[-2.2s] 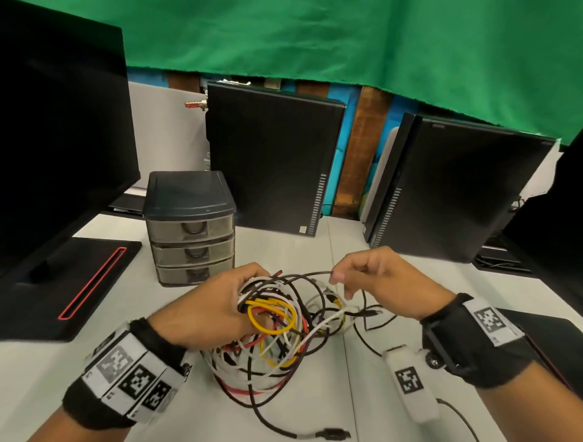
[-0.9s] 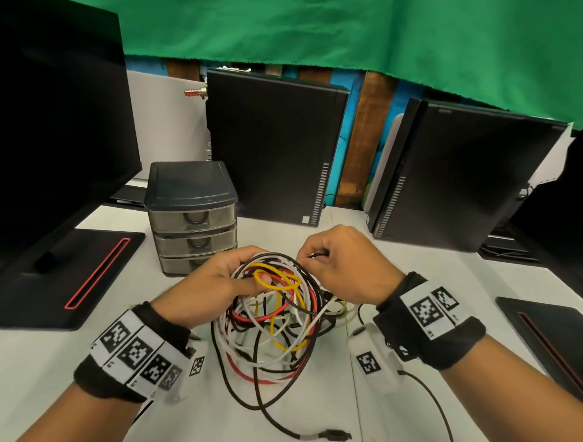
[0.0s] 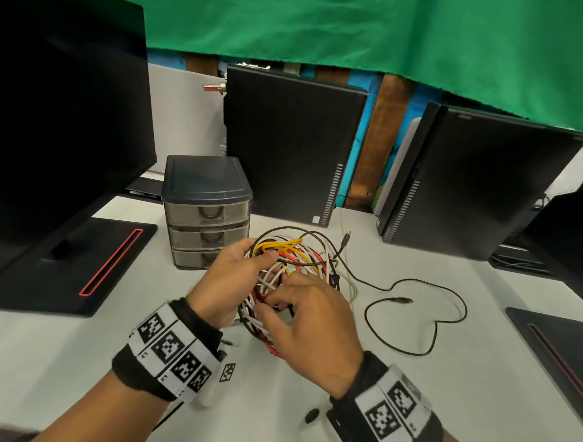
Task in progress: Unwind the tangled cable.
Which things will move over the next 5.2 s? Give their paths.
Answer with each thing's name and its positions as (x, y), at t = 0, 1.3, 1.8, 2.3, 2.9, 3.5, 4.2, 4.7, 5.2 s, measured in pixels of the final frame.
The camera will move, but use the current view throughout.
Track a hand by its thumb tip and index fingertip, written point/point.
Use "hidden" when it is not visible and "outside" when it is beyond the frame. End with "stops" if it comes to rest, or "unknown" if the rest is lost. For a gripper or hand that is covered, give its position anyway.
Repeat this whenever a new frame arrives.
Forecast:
tangled bundle of multicolored cables: (287, 278) (275, 289) (269, 281) (267, 279) (270, 289) (271, 293) (278, 296) (276, 295) (278, 287)
thin black cable: (417, 305) (417, 305) (417, 305) (417, 305) (377, 275) (384, 273) (374, 291) (400, 287) (400, 287)
thicker black USB cable: (291, 305) (433, 185) (445, 248) (405, 294) (370, 287) stops
left hand: (276, 252)/(283, 246) (264, 270)/(266, 245) (257, 263)/(259, 237) (256, 257)/(259, 230) (264, 266)/(268, 237) (274, 260)/(281, 240) (262, 237)/(286, 247) (274, 238)/(298, 245) (284, 253)/(295, 235)
right hand: (254, 306)/(262, 312) (478, 186)/(474, 204) (490, 241)/(478, 258) (422, 310)/(420, 323) (323, 211)/(317, 218) (366, 182)/(358, 188) (361, 227)/(358, 224) (269, 279)/(276, 272) (296, 268)/(286, 268)

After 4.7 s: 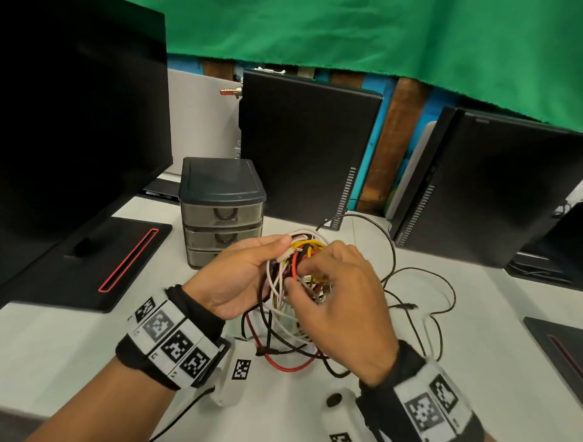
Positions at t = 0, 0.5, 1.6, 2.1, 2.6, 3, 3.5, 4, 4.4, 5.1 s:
tangled bundle of multicolored cables: (290, 296) (292, 288) (306, 283) (301, 277) (302, 278) (300, 292) (307, 279) (290, 283) (303, 290) (305, 250)
thin black cable: (414, 292) (414, 292) (414, 292) (435, 287) (428, 289) (431, 287) (424, 291) (420, 303) (451, 289) (433, 270)
left hand: (289, 240)/(313, 247) (299, 254)/(309, 237) (304, 256)/(308, 233) (293, 254)/(297, 231) (304, 268)/(306, 240) (310, 277)/(317, 256) (307, 262)/(312, 248) (279, 248)/(293, 242) (308, 279)/(305, 248) (298, 240)/(303, 213)
right hand: (283, 280)/(291, 273) (311, 270)/(300, 269) (320, 254)/(313, 260) (307, 300)/(301, 304) (306, 249)/(287, 270) (312, 260)/(303, 291) (300, 271)/(281, 303) (249, 405)/(248, 414) (343, 250)/(341, 271) (473, 154)/(460, 160)

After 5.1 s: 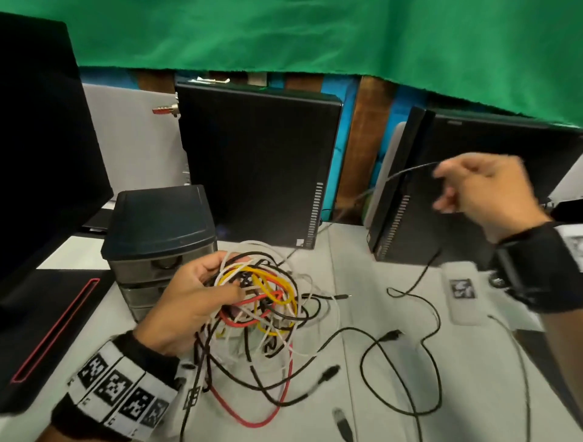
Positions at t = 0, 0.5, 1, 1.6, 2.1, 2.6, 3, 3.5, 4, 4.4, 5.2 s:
tangled bundle of multicolored cables: (260, 310) (271, 299) (249, 307) (243, 313) (242, 303) (254, 296) (270, 291) (264, 298) (274, 318) (279, 327) (247, 312)
thin black cable: (414, 305) (378, 344) (408, 299) (419, 329) (408, 302) stops
thicker black USB cable: (375, 342) (375, 342) (375, 342) (375, 342) (378, 352) (398, 274) (420, 285) (408, 348) (278, 262) (289, 264) (417, 282)
left hand: (247, 301)/(255, 259) (260, 286)/(266, 248) (240, 289)/(246, 253) (230, 296)/(243, 262) (228, 274)/(235, 241) (229, 270)/(240, 253) (248, 264)/(255, 258) (240, 257)/(271, 258) (284, 288)/(293, 264) (303, 320)/(295, 276) (237, 274)/(242, 253)
right hand: (447, 166)/(434, 175) (339, 267)/(323, 244) (438, 200)/(432, 219) (415, 398)/(401, 376) (354, 329)/(346, 314) (415, 268)/(406, 280) (464, 286)/(454, 290) (232, 335)/(258, 320) (287, 258)/(277, 266) (282, 262)/(277, 268) unknown

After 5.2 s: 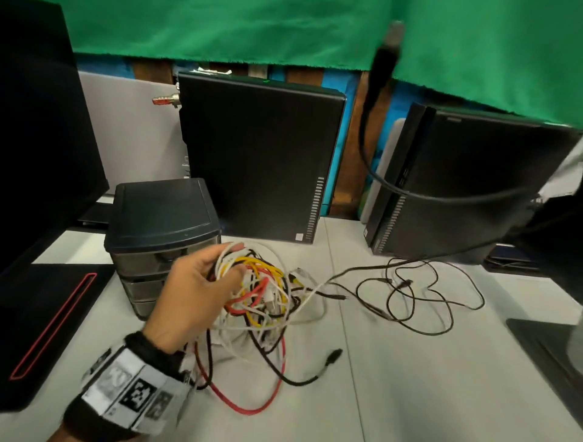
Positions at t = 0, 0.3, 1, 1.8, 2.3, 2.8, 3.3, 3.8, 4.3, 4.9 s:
tangled bundle of multicolored cables: (255, 305) (233, 295) (230, 295) (219, 284) (245, 275) (261, 274) (259, 268) (258, 275) (254, 279) (244, 290)
thicker black USB cable: (415, 273) (437, 277) (468, 340) (452, 296) (441, 266) (457, 265) stops
left hand: (244, 267)/(250, 247) (224, 254)/(228, 233) (226, 254)/(230, 233) (204, 240)/(208, 225) (216, 232)/(221, 219) (233, 241)/(241, 220) (219, 236)/(230, 214) (224, 238)/(239, 219) (218, 241)/(238, 226) (207, 234)/(228, 227)

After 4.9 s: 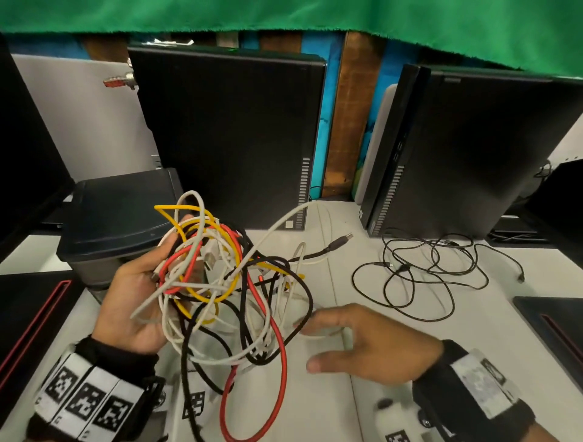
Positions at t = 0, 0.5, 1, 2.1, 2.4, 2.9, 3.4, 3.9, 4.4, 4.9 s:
tangled bundle of multicolored cables: (223, 292) (224, 289) (227, 292) (225, 299) (229, 297) (226, 286) (236, 286) (234, 290) (225, 291) (206, 279)
left hand: (175, 234)/(200, 222) (166, 233)/(190, 226) (174, 228)/(188, 239) (179, 223)/(215, 231) (180, 226)/(199, 244) (184, 229)/(203, 244) (186, 226)/(193, 254) (187, 225)/(207, 239) (184, 221)/(207, 234) (176, 225)/(202, 213)
right hand: (306, 363)/(295, 337) (348, 307)/(345, 319) (335, 319)/(328, 306) (317, 233)/(338, 277) (291, 258)/(298, 281) (406, 143)/(396, 153) (506, 148)/(499, 157) (414, 252)/(434, 275) (271, 232)/(276, 249) (235, 265)/(241, 287)

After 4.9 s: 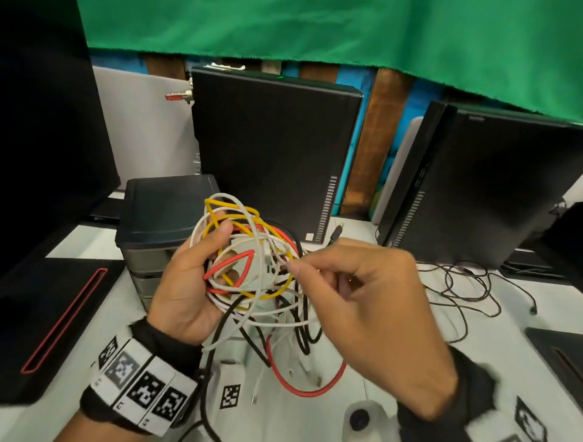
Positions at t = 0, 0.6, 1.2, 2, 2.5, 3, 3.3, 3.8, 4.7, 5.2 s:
tangled bundle of multicolored cables: (255, 273) (262, 273) (278, 284) (304, 294) (299, 303) (275, 285) (269, 289) (281, 299) (283, 303) (293, 300)
left hand: (229, 225)/(247, 217) (272, 255)/(250, 216) (284, 263)/(264, 226) (281, 261)/(287, 233) (300, 289)/(284, 244) (260, 254)/(246, 222) (263, 254)/(255, 221) (273, 278)/(268, 231) (278, 272)/(266, 238) (277, 254)/(275, 236)
right hand: (293, 261)/(292, 282) (286, 274)/(296, 286) (319, 287)/(313, 272) (348, 256)/(349, 267) (343, 268)/(337, 291) (390, 314)/(396, 302) (382, 351)/(386, 328) (329, 265)/(317, 264) (322, 274)/(304, 273) (333, 249)/(329, 257)

